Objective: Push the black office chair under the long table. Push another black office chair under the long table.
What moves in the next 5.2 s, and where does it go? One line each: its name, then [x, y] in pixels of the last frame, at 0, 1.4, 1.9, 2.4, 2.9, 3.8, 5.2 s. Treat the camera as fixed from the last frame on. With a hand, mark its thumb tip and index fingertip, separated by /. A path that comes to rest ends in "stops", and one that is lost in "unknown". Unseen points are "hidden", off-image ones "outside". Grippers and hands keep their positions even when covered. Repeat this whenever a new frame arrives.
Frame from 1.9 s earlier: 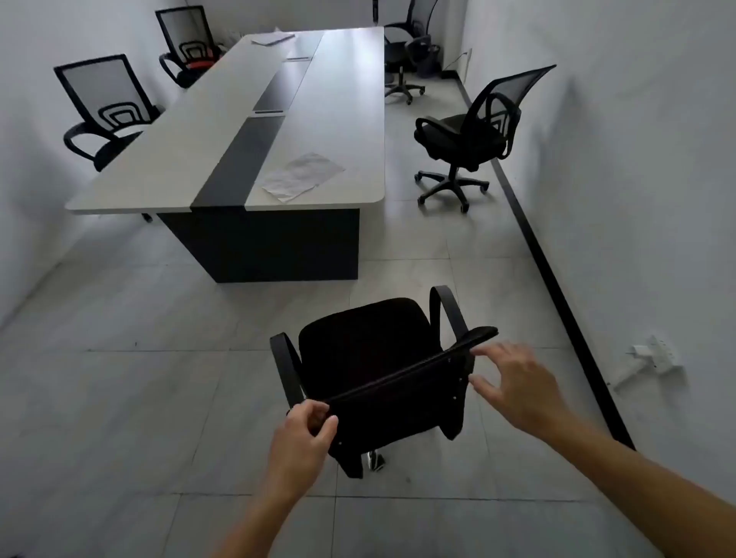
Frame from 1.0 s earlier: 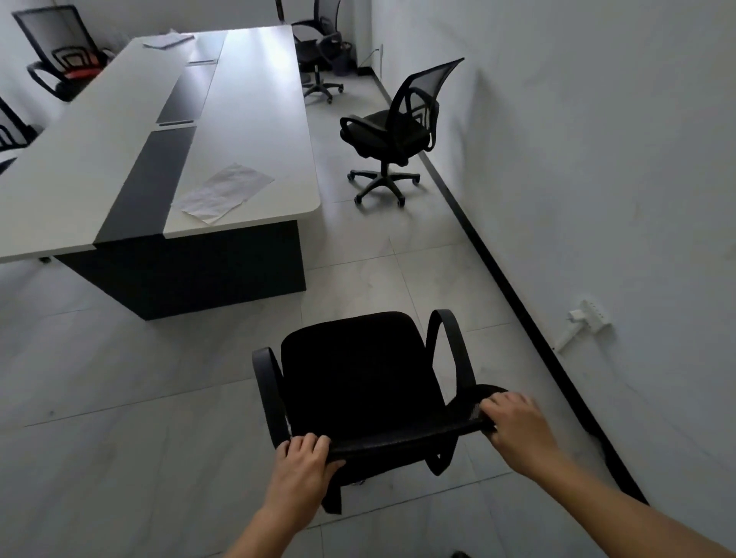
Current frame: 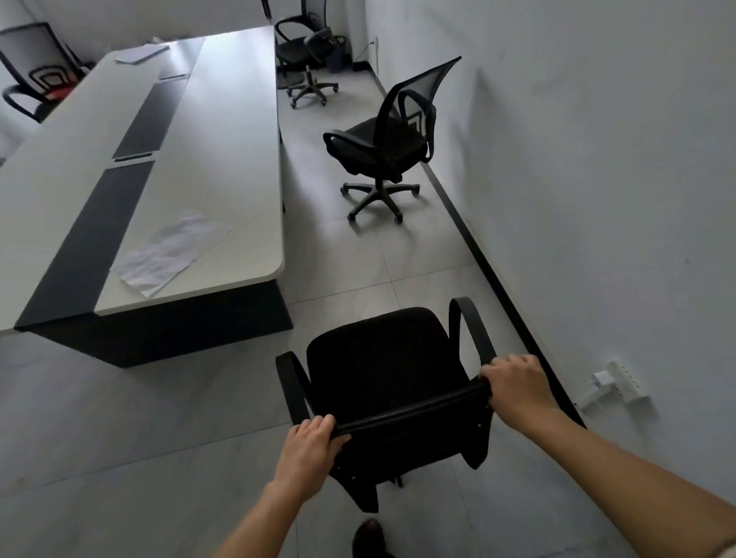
black mesh office chair: [391, 391] [372, 255] [339, 246] [314, 232] [309, 223] [287, 225] [287, 225]
black mesh office chair: [385, 138] [385, 138] [385, 138] [385, 138] [385, 138] [385, 138] [357, 112]
left hand: [348, 432]/[336, 438] [381, 203]/[378, 210] [326, 180]/[324, 185] [295, 158]/[294, 164] [295, 154]/[292, 162] [358, 82]/[359, 82] [364, 56]/[361, 67]
right hand: [487, 381]/[481, 379] [437, 152]/[432, 159] [377, 134]/[376, 139] [328, 113]/[326, 119] [318, 109]/[314, 116] [417, 83]/[415, 83] [389, 47]/[393, 54]

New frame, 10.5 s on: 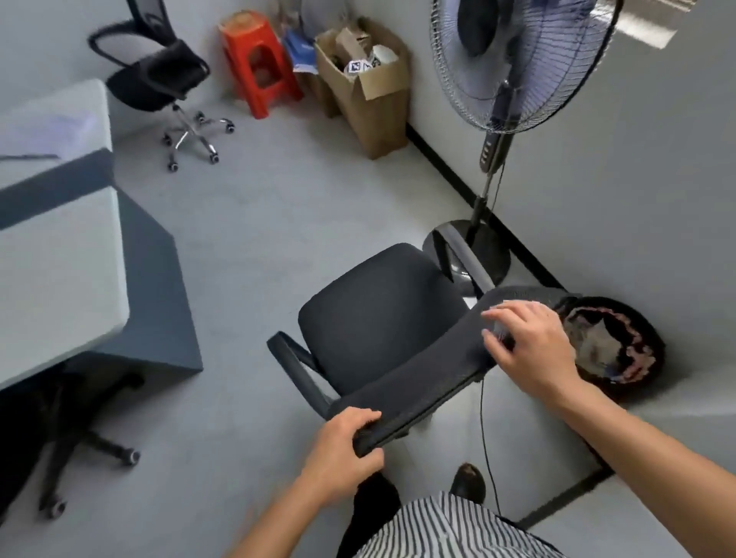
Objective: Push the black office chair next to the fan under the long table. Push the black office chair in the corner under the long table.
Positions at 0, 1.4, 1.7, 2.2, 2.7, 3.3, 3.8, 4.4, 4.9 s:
black mesh office chair: [397, 339] [310, 227] [286, 212] [240, 214] [208, 210] [195, 208] [168, 138] stops
left hand: [380, 452]/[383, 413] [240, 206]/[246, 225] [243, 175]/[251, 189] [198, 159]/[209, 173] [132, 167]/[145, 182] [128, 159]/[135, 168] [207, 50]/[207, 46] outside outside
right hand: [486, 333]/[485, 321] [324, 148]/[340, 160] [293, 107]/[312, 117] [226, 95]/[247, 104] [181, 106]/[199, 115] [162, 93]/[168, 100] [254, 25]/[253, 26] outside outside

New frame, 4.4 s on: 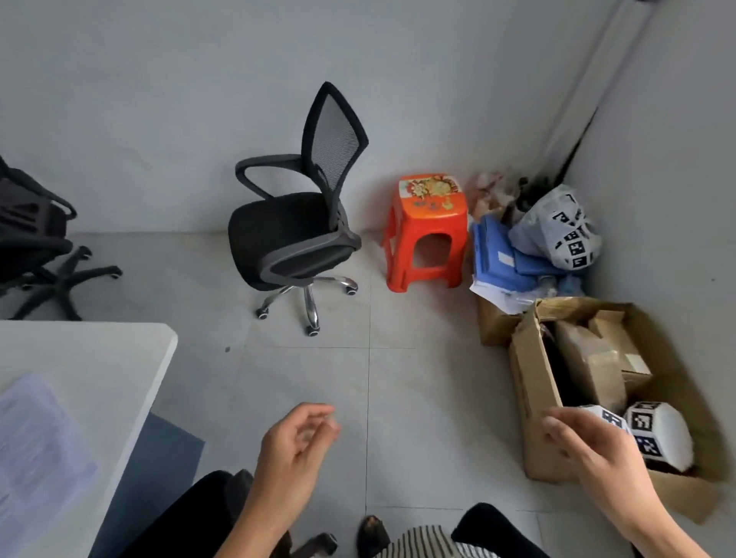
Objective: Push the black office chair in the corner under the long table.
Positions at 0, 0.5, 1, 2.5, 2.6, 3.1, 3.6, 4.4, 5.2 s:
black mesh office chair with chrome base: [297, 228] [297, 228] [297, 228] [270, 231] [257, 236] [202, 254] [135, 279] [46, 315] [29, 342]
left hand: [343, 421]/[340, 418] [393, 220]/[389, 229] [361, 140]/[362, 138] [279, 171]/[282, 186] [261, 177]/[264, 189] [191, 188]/[198, 198] [123, 194]/[133, 201] [3, 229]/[24, 233] outside
right hand: [546, 428]/[539, 426] [512, 222]/[507, 221] [445, 144]/[442, 140] [301, 126]/[310, 138] [283, 130]/[292, 141] [202, 140]/[218, 141] [107, 149]/[121, 147] outside/[1, 188] outside

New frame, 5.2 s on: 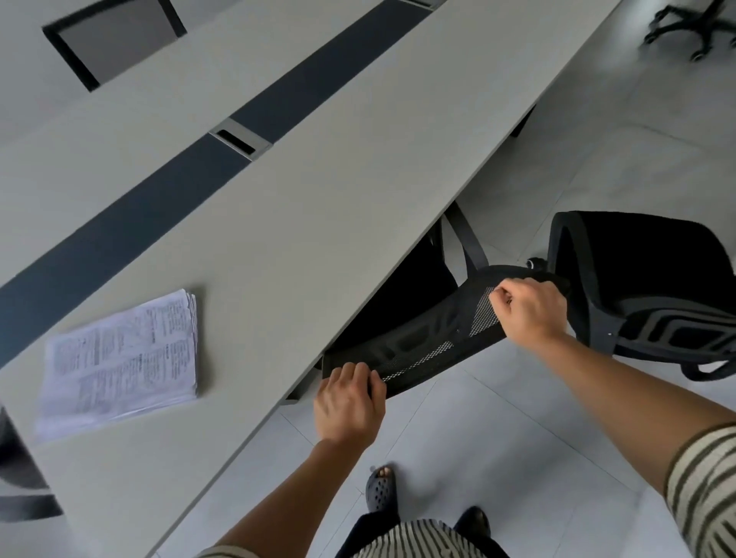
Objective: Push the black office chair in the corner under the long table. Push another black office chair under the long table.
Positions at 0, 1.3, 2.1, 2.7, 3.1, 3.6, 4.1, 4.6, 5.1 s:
black mesh office chair with chrome base: [420, 316] [412, 282] [412, 282] [412, 282] [412, 282] [412, 282] [412, 282] [412, 282] hidden
black mesh office chair: [646, 293] [646, 293] [666, 299] [656, 227] [626, 178] [587, 141] [566, 117] [573, 116] [587, 70]
left hand: [372, 373]/[367, 395] outside outside outside outside [706, 85]/[697, 98] [636, 42]/[627, 60] [626, 42]/[614, 53] outside
right hand: [507, 292]/[513, 307] outside outside outside outside outside/[735, 70] [662, 24]/[662, 37] [665, 12]/[661, 15] outside

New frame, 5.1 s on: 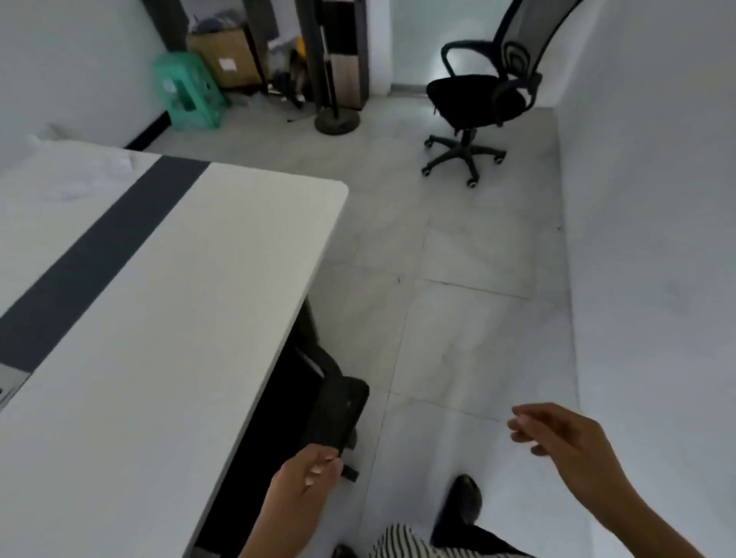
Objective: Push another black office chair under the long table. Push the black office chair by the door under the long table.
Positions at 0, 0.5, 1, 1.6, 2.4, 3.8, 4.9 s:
black mesh office chair: [489, 92] [489, 92] [489, 92] [489, 92] [489, 92] [454, 101] [385, 109]
left hand: [339, 461]/[343, 458] [458, 283]/[458, 285] [476, 127]/[476, 127] [524, 43]/[527, 42] outside [532, 10]/[514, 13] [444, 13]/[430, 33]
right hand: [522, 423]/[514, 419] [627, 296]/[619, 292] [606, 143]/[602, 138] [626, 43]/[623, 40] outside outside/[514, 2] [419, 12]/[416, 22]

